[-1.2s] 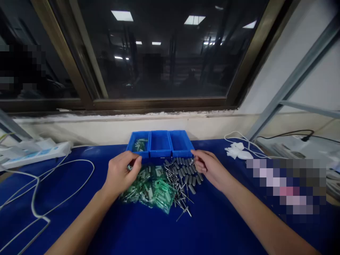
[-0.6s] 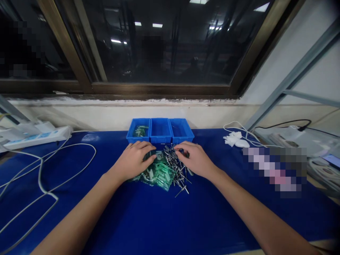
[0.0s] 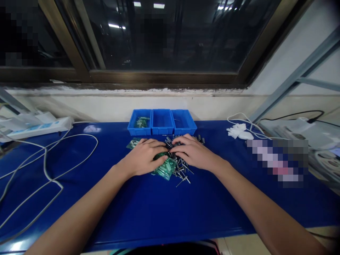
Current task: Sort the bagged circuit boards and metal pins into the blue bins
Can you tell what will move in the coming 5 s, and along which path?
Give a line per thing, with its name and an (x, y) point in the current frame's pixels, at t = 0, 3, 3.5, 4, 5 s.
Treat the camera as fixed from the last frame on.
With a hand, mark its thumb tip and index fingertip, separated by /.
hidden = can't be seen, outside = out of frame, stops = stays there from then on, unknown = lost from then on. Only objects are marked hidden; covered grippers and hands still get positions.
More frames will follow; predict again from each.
green bag of small parts: hidden hidden hidden (161, 158) (170, 142)
left hand: (168, 157)/(170, 153) (169, 160)/(169, 151) (167, 158)/(168, 153) (164, 158)/(166, 153) (166, 146)/(161, 149)

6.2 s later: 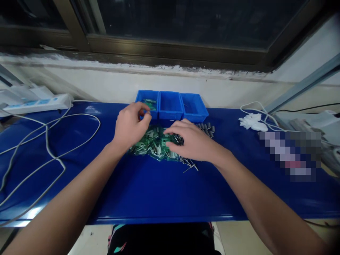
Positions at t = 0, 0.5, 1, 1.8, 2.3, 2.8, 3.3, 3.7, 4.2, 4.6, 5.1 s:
green bag of small parts: hidden hidden hidden (168, 132) (170, 124) (176, 117) (150, 96) (151, 108) stops
left hand: (148, 113)/(149, 111) (160, 127)/(160, 125) (163, 129)/(163, 127) (169, 120)/(168, 129) (171, 126)/(161, 128) (168, 129)/(171, 111) (157, 117)/(148, 93) (154, 122)/(145, 99) (159, 117)/(153, 102) (161, 118)/(161, 112) (167, 126)/(167, 127)
right hand: (168, 144)/(163, 136) (164, 160)/(161, 144) (160, 154)/(162, 143) (172, 129)/(173, 129) (173, 126)/(173, 122) (183, 118)/(179, 112) (178, 134)/(175, 127) (177, 137)/(172, 133) (178, 135)/(171, 131) (180, 134)/(173, 128) (183, 124)/(171, 118)

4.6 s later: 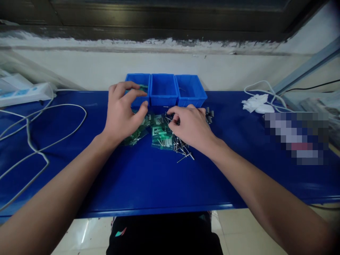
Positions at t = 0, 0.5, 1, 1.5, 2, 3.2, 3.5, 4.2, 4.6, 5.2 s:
metal pin: hidden (163, 106) (161, 110) (163, 106) (193, 96) (182, 92) stops
green bag of small parts: hidden hidden hidden hidden hidden hidden hidden (160, 111) (161, 107) (140, 85)
left hand: (150, 102)/(149, 96) (157, 112)/(158, 113) (157, 109)/(157, 112) (160, 108)/(158, 110) (153, 105)/(151, 109) (153, 125)/(149, 116) (146, 118)/(148, 115) (160, 107)/(154, 78) (165, 113)/(157, 116) (140, 91)/(140, 87)
right hand: (174, 121)/(167, 115) (175, 108)/(162, 102) (172, 111)/(161, 112) (166, 103)/(169, 116) (201, 78)/(205, 96) (168, 125)/(166, 120) (169, 121)/(166, 118) (166, 112)/(168, 117) (166, 111)/(165, 111) (164, 115)/(161, 107)

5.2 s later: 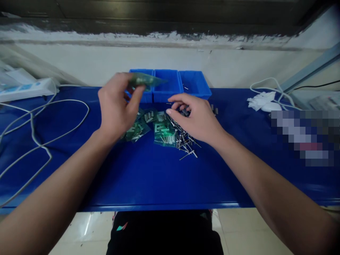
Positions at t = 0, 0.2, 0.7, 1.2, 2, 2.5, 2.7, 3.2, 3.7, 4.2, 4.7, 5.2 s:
green bag of small parts: (143, 80) (136, 79) (140, 84) (140, 84) (140, 84) (140, 84) (140, 84) (140, 84) (140, 84) hidden hidden hidden
green bag of small parts: hidden hidden hidden hidden hidden (130, 129) (138, 110) (158, 97) (160, 95) (140, 85) stops
left hand: (142, 86)/(143, 82) (127, 82)/(129, 72) (150, 101)/(145, 89) (151, 101)/(146, 92) (149, 91)/(145, 88) (143, 74)/(146, 95) (135, 64)/(157, 108) (167, 103)/(156, 110) (163, 99)/(153, 101) (137, 95)/(137, 89) (144, 105)/(141, 89) (146, 108)/(144, 89)
right hand: (167, 112)/(164, 103) (160, 130)/(158, 125) (152, 148)/(145, 135) (145, 162)/(140, 155) (128, 175)/(138, 147) (136, 160)/(133, 141) (147, 136)/(136, 121) (167, 101)/(166, 91) (170, 99)/(168, 99) (160, 128)/(155, 120) (154, 142)/(150, 124) (152, 139)/(149, 124)

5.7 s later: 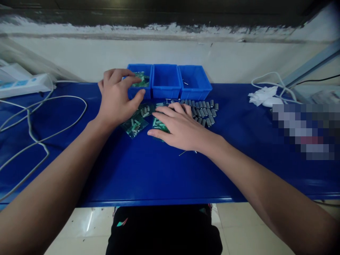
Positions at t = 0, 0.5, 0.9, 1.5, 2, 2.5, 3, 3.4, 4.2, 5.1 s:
green bag of small parts: hidden hidden (161, 120) (161, 119) (160, 112) (160, 96) (141, 76) stops
green bag of small parts: (134, 125) (134, 125) (134, 125) (134, 125) (134, 125) (134, 125) (134, 125) (134, 125) (134, 125) (157, 99)
left hand: (145, 91)/(141, 82) (149, 93)/(153, 96) (158, 106)/(155, 109) (153, 113)/(156, 113) (159, 102)/(153, 114) (162, 100)/(152, 109) (139, 81)/(135, 76) (143, 94)/(139, 81) (154, 101)/(148, 83) (164, 108)/(157, 106)
right hand: (149, 132)/(151, 116) (154, 113)/(151, 102) (161, 106)/(153, 95) (157, 125)/(156, 117) (163, 106)/(157, 110) (159, 103)/(157, 101) (154, 121)/(151, 105) (149, 146)/(145, 129) (141, 154)/(144, 135) (165, 99)/(161, 82)

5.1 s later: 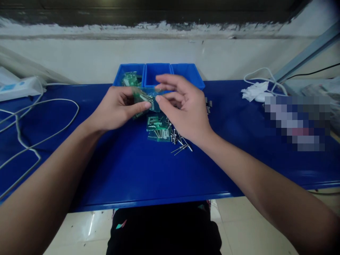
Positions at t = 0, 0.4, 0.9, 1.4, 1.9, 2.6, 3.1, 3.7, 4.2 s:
green bag of small parts: (148, 98) (151, 97) (127, 77) (132, 76) stops
green bag of small parts: (157, 124) (157, 124) (157, 124) (157, 124) (157, 124) (156, 125) (151, 113) (154, 99) hidden
left hand: (156, 108)/(150, 105) (157, 105)/(151, 102) (121, 76)/(125, 69) (137, 96)/(134, 76) (146, 98)/(142, 82) (150, 100)/(153, 93) (148, 103)/(155, 97) (158, 106)/(149, 108) unknown
right hand: (157, 98)/(152, 81) (156, 98)/(151, 96) (164, 92)/(157, 80) (154, 121)/(151, 120) (147, 130)/(147, 118) (149, 132)/(151, 124) (156, 109)/(151, 114) (155, 100)/(154, 100) (153, 106)/(155, 95)

